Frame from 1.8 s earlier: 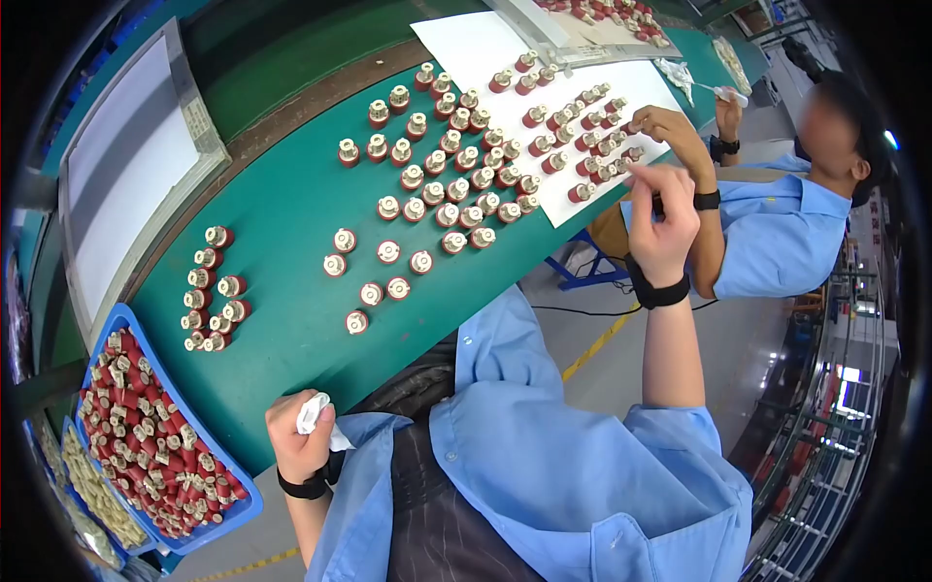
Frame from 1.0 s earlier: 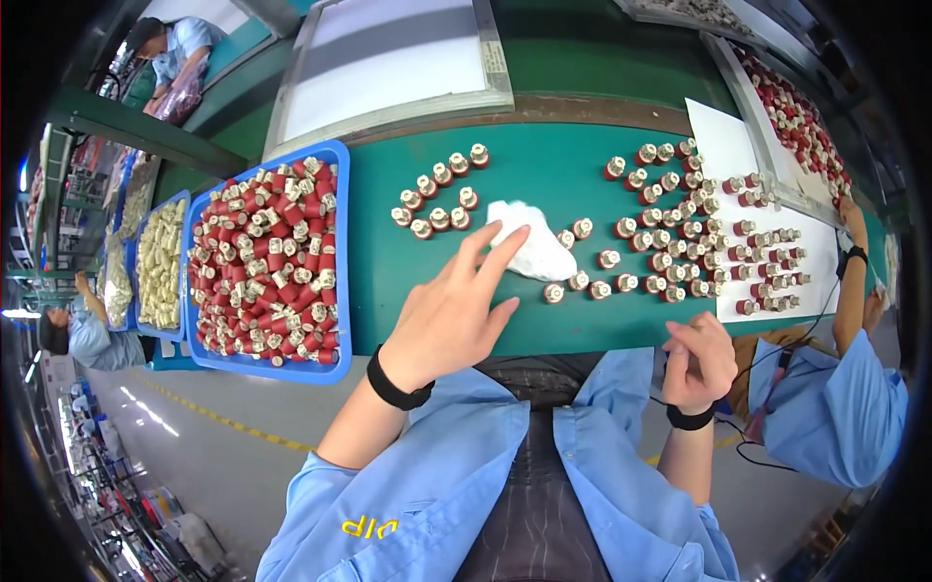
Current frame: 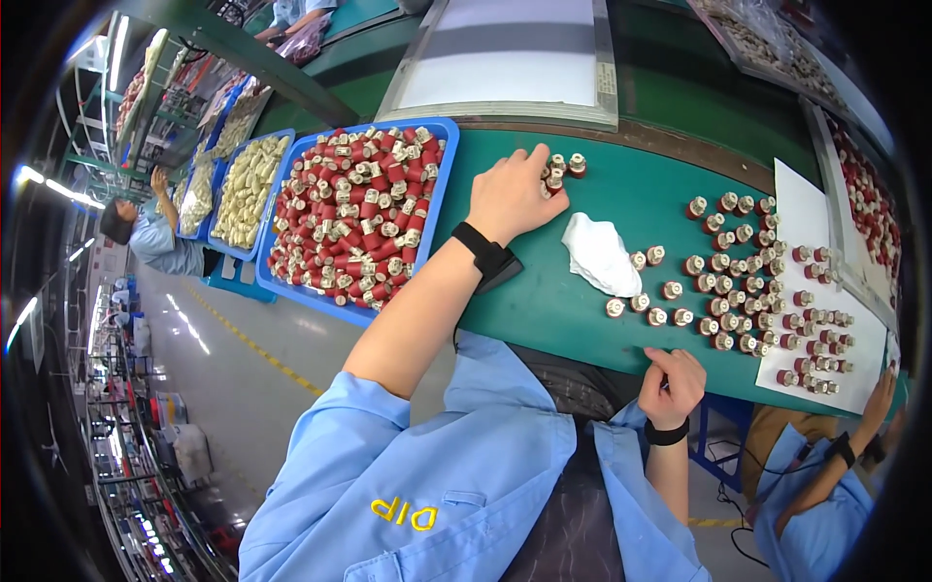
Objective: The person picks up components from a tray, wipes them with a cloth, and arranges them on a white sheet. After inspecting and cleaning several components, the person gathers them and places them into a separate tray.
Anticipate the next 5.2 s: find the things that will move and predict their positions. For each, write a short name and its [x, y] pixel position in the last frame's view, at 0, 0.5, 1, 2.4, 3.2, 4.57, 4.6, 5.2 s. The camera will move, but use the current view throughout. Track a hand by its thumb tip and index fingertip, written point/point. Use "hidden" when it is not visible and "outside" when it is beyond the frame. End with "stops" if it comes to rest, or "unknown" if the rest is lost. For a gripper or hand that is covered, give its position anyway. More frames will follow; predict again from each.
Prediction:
bunch of red components: [545, 178] [500, 148] [474, 65] [585, 48] stops
bunch of red components: [650, 291] [650, 291] [650, 291] [650, 291] [650, 291] [673, 314] stops
left hand: [556, 193]/[540, 165] [523, 124]/[521, 133] [469, 30]/[482, 44] [550, 156]/[557, 132] [626, 313]/[660, 251] [666, 329]/[687, 332] [666, 329]/[687, 333] [668, 337]/[684, 334]
right hand: [665, 356]/[653, 351] [657, 358]/[648, 351] [649, 361]/[643, 354] [642, 361]/[639, 355] [638, 360]/[638, 354] [634, 367]/[635, 363] [634, 369]/[635, 364] [638, 377]/[636, 373]

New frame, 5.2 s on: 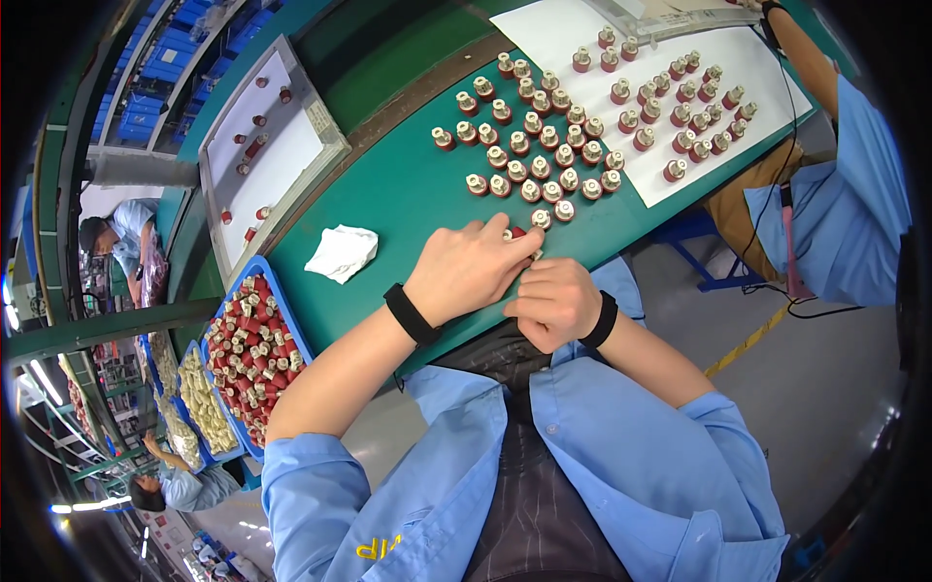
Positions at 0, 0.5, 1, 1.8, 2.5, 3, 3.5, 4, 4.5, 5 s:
bunch of red components: [515, 236] [431, 250] [305, 215] [255, 199] stops
red component with metal cap: hidden hidden hidden [289, 192] [288, 169] [283, 176] hidden hidden hidden hidden
left hand: [520, 256]/[531, 240] [457, 238]/[454, 222] [284, 174]/[303, 174] [228, 181]/[239, 175] [292, 181]/[285, 156] [291, 188]/[284, 164] [234, 153]/[233, 158] [484, 194]/[480, 128] [507, 194]/[505, 125] [507, 192]/[502, 135]

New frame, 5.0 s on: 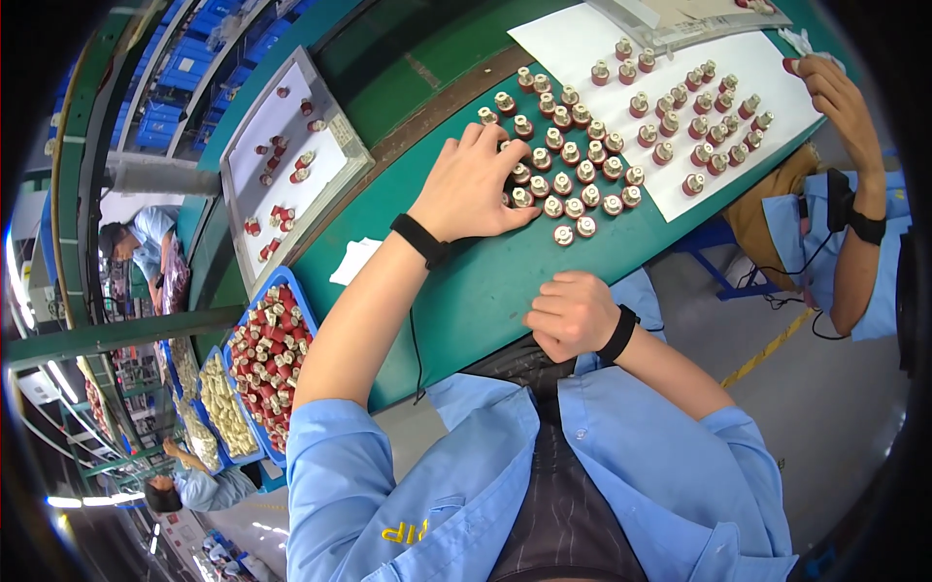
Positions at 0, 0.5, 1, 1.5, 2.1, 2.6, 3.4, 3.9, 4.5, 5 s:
bunch of red components: [513, 172] [513, 184] [432, 168] [302, 180] [286, 193] [286, 193] hidden hidden hidden hidden
bunch of red components: hidden [506, 110] [506, 110] [506, 110] [506, 110] [506, 110] [528, 99] [532, 106] [477, 300] [454, 312]
left hand: [529, 206]/[524, 149] [528, 199]/[521, 162] [463, 169]/[454, 167] [289, 149]/[303, 161] [253, 178]/[263, 168] [429, 175]/[438, 148] [527, 136]/[554, 79] [541, 121]/[535, 100] [506, 284]/[484, 264] [462, 318]/[441, 286]
right hand: [544, 322]/[550, 323] [544, 320]/[552, 322] [544, 318]/[550, 319] [551, 318]/[544, 318] [551, 316]/[544, 317] [541, 318]/[548, 320] [534, 320]/[544, 325] [533, 322]/[544, 325] [520, 316]/[502, 302] [460, 251]/[410, 269]

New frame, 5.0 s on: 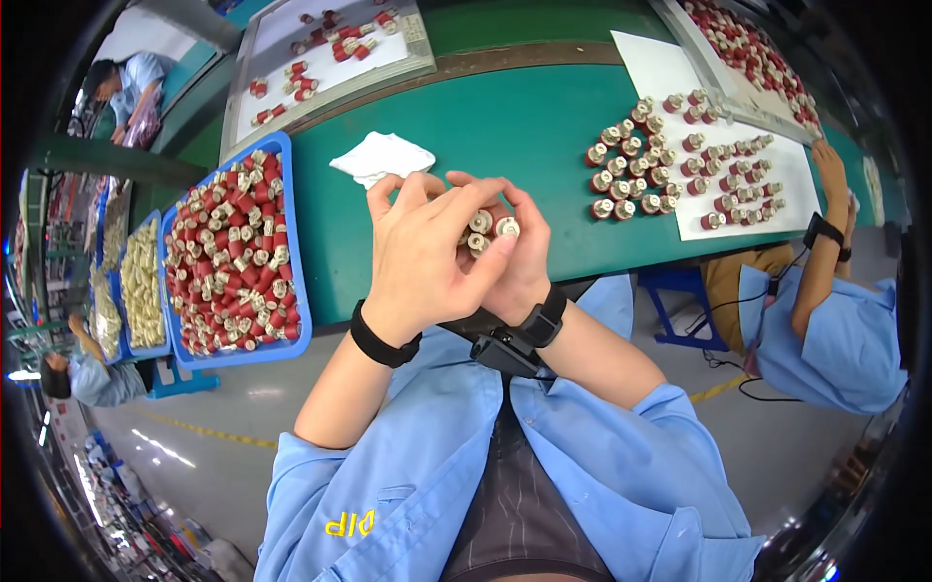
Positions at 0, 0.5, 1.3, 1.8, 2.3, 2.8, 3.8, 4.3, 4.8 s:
bunch of red components: [488, 233] [409, 235] [400, 165] [273, 73] [273, 73] hidden hidden hidden hidden
left hand: [501, 239]/[490, 200] [340, 297]/[358, 212] [352, 243]/[346, 228] [397, 234]/[397, 232] [409, 242]/[407, 239] [399, 240]/[397, 239] [591, 229]/[626, 123] [625, 206]/[643, 128] [628, 203]/[646, 160]
right hand: [511, 179]/[454, 174] [445, 180]/[393, 179] [408, 114]/[391, 127] [374, 52]/[367, 48] [506, 179]/[493, 189] [483, 243]/[480, 232] [598, 219]/[659, 158] [592, 219]/[653, 155] [594, 216]/[645, 162]

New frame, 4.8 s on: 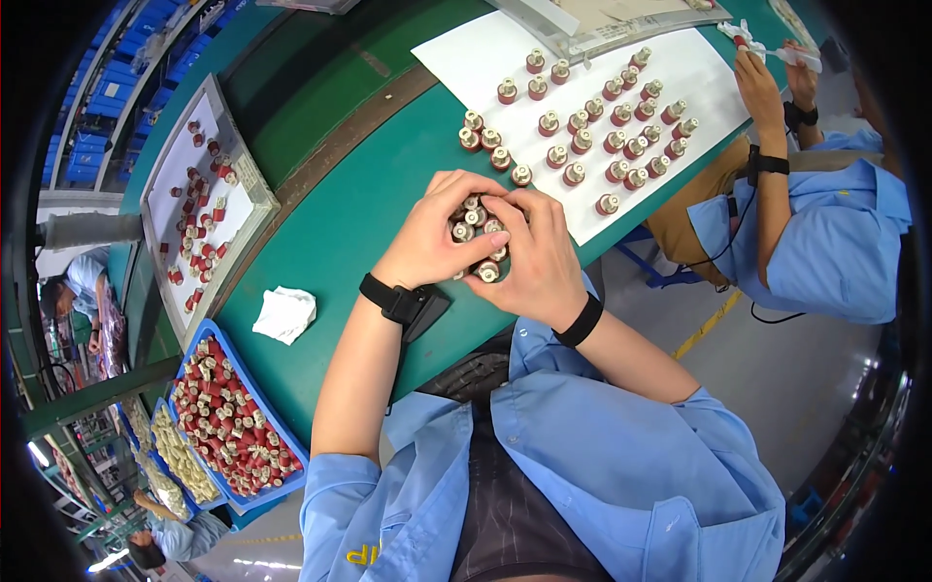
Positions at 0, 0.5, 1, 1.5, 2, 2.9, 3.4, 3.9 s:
bunch of red components: [467, 221] [461, 244] [460, 233] [463, 246] [456, 235] [257, 195] [196, 225] [187, 252]
bunch of red components: [495, 244] [494, 253] [499, 238] [501, 245] [500, 242] [501, 266] [502, 267] [509, 267]
left hand: [499, 245]/[499, 183] [474, 285]/[490, 201] [475, 254]/[480, 206] [475, 256]/[469, 223] [467, 239]/[459, 218] [274, 192]/[260, 187] [225, 213]/[191, 204] [397, 236]/[386, 223]
right hand: [477, 269]/[494, 194] [484, 268]/[490, 215] [497, 249]/[497, 206] [498, 249]/[489, 210] [493, 240]/[488, 217] [493, 264]/[487, 256] [496, 262]/[490, 255] [500, 262]/[498, 257]

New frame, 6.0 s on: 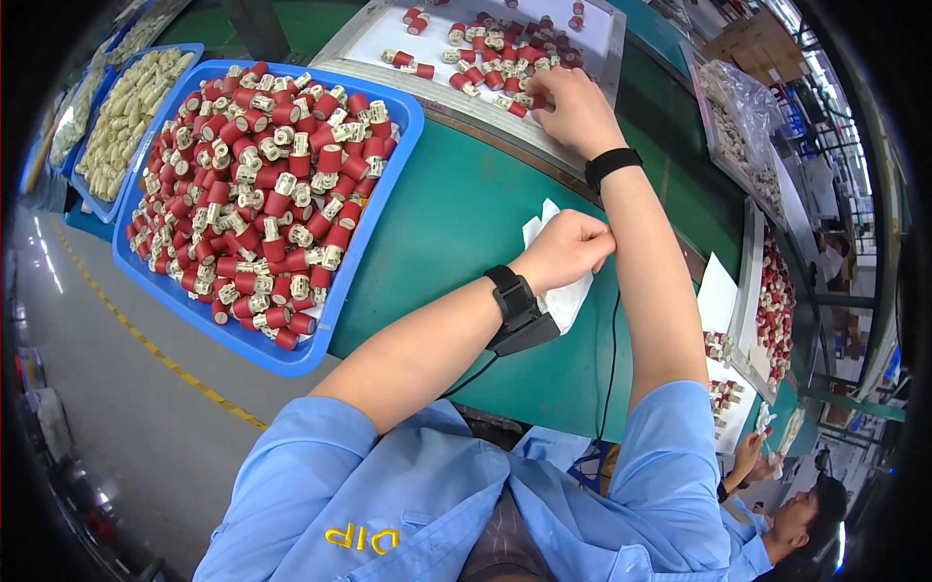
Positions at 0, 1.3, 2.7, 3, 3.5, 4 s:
red component with metal cap: [539, 100] [632, 250] [632, 254] [632, 250] [644, 238] [638, 134]
left hand: [618, 240]/[597, 266] [616, 260]/[626, 242] [614, 258]/[621, 243] [613, 258]/[620, 243] [615, 246]/[620, 238] [623, 262]/[622, 263]
right hand: [539, 106]/[534, 88] [629, 263]/[643, 240] [636, 255]/[650, 239] [630, 262]/[642, 243] [638, 256]/[640, 233] [661, 165]/[654, 142]

